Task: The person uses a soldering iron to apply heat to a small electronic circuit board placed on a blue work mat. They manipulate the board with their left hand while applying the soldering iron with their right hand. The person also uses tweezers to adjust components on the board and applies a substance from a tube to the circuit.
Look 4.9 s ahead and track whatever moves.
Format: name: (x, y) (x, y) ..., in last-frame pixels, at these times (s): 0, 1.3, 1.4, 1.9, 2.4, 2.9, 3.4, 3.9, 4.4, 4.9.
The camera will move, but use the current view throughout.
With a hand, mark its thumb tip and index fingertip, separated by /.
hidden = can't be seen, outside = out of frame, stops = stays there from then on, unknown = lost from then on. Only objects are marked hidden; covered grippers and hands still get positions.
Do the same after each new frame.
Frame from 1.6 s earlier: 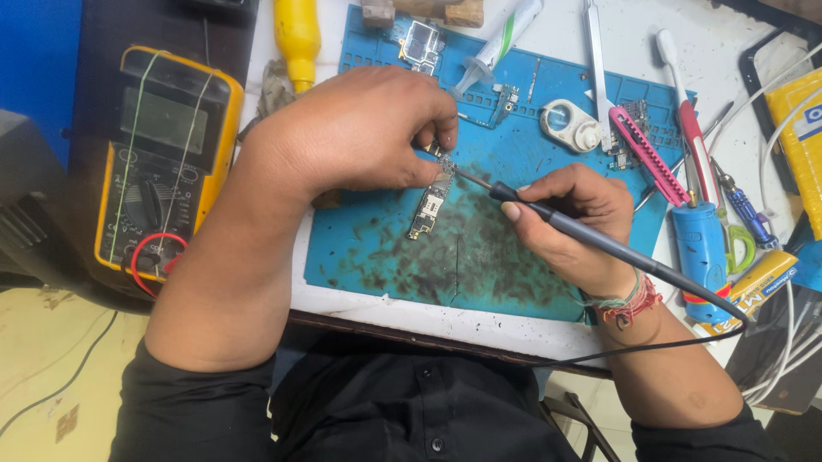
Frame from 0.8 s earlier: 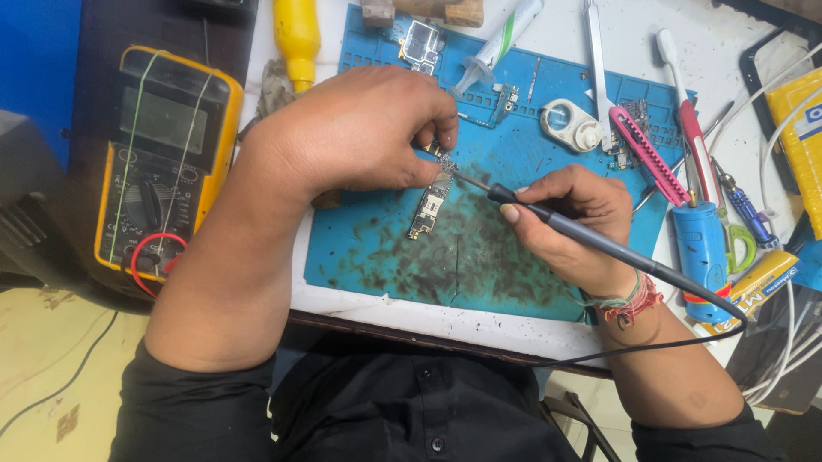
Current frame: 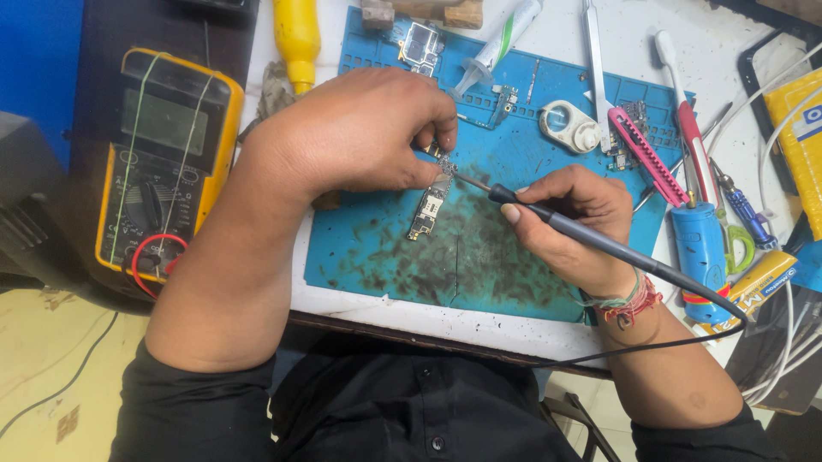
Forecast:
gray corded soldering iron: (593, 239) (593, 239) (593, 239) (593, 240) (594, 240) (593, 240) (593, 240) (607, 243) (617, 237) (605, 240)
left hand: (431, 182)/(437, 143) (430, 181)/(437, 144) (431, 178)/(436, 143) (430, 179)/(436, 144) (430, 179)/(437, 142) (429, 180)/(436, 143) (432, 183)/(437, 144) (432, 179)/(438, 139) (433, 208)/(405, 162) (421, 204)/(439, 168)
right hand: (513, 208)/(530, 203) (512, 210)/(529, 203) (513, 209)/(529, 203) (514, 210)/(532, 203) (514, 210)/(530, 203) (515, 211)/(531, 205) (513, 209)/(528, 204) (532, 208)/(548, 202) (547, 202)/(561, 195) (529, 214)/(548, 209)

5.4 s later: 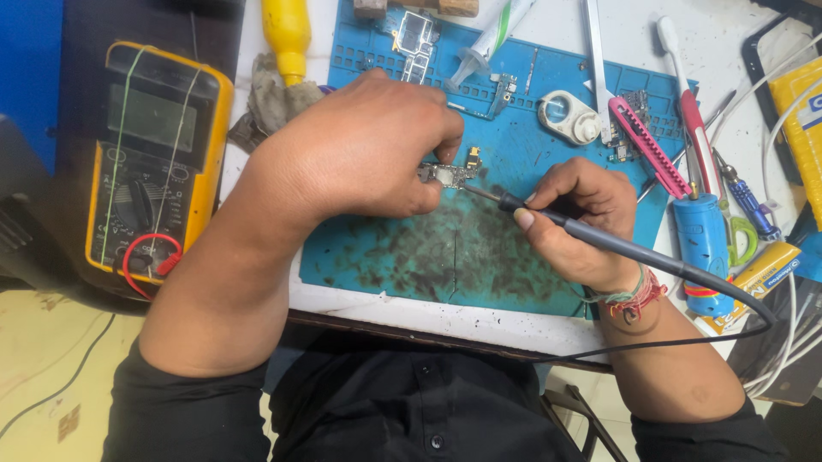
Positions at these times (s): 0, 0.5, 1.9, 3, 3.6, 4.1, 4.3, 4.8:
left hand: (427, 192)/(433, 155) (429, 192)/(433, 154) (428, 191)/(434, 155) (427, 192)/(434, 158) (428, 193)/(434, 157) (430, 193)/(432, 157) (434, 193)/(413, 168) (431, 183)/(444, 137)

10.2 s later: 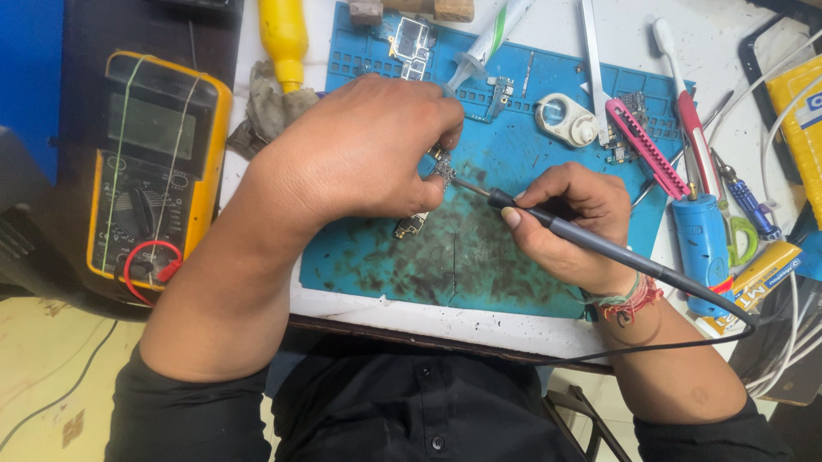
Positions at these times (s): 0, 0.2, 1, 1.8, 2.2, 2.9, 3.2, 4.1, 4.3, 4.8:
narrow phone circuit board: (441, 173) (440, 173) (442, 175) (442, 172) (426, 206) stops
gray corded soldering iron: (593, 243) (593, 242) (611, 246) (606, 244) (592, 253) stops
right hand: (511, 212)/(529, 207) (511, 213)/(529, 206) (532, 207)/(550, 204) (524, 219)/(539, 220) (508, 227)/(525, 218) (502, 228)/(521, 220) stops

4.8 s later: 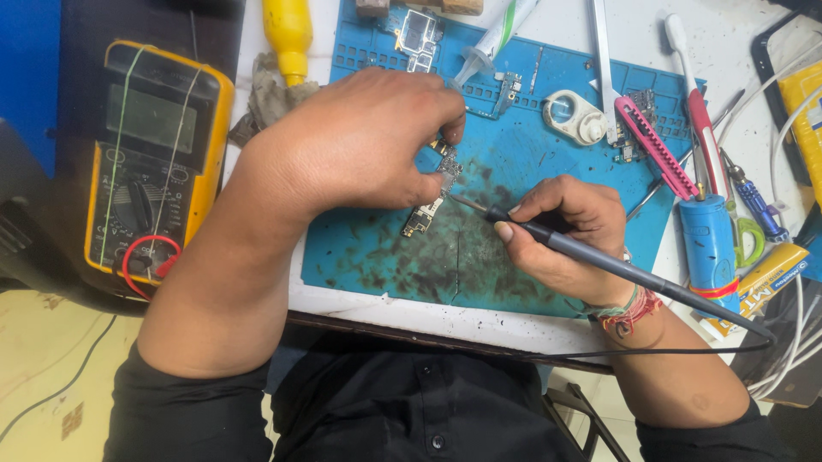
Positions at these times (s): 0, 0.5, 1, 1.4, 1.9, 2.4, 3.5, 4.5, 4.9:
narrow phone circuit board: (432, 204) (432, 204) (432, 204) (432, 204) (432, 205) (431, 205) (439, 189) (451, 173) (450, 175)
gray corded soldering iron: (593, 257) (593, 257) (593, 257) (593, 257) (593, 257) (593, 257) (621, 243) (626, 245) (591, 261)
left hand: (433, 180)/(442, 135) (431, 180)/(442, 136) (431, 183)/(442, 136) (432, 182)/(441, 136) (433, 183)/(442, 137) (430, 184)/(441, 137) (430, 226)/(400, 181) (424, 191)/(428, 153) (424, 192)/(430, 154)
right hand: (504, 227)/(524, 219) (504, 227)/(525, 220) (503, 227)/(524, 220) (503, 226)/(523, 219) (504, 227)/(524, 220) (504, 227)/(524, 221) (540, 191)/(559, 191) (574, 184)/(587, 192) (516, 220)/(532, 212)

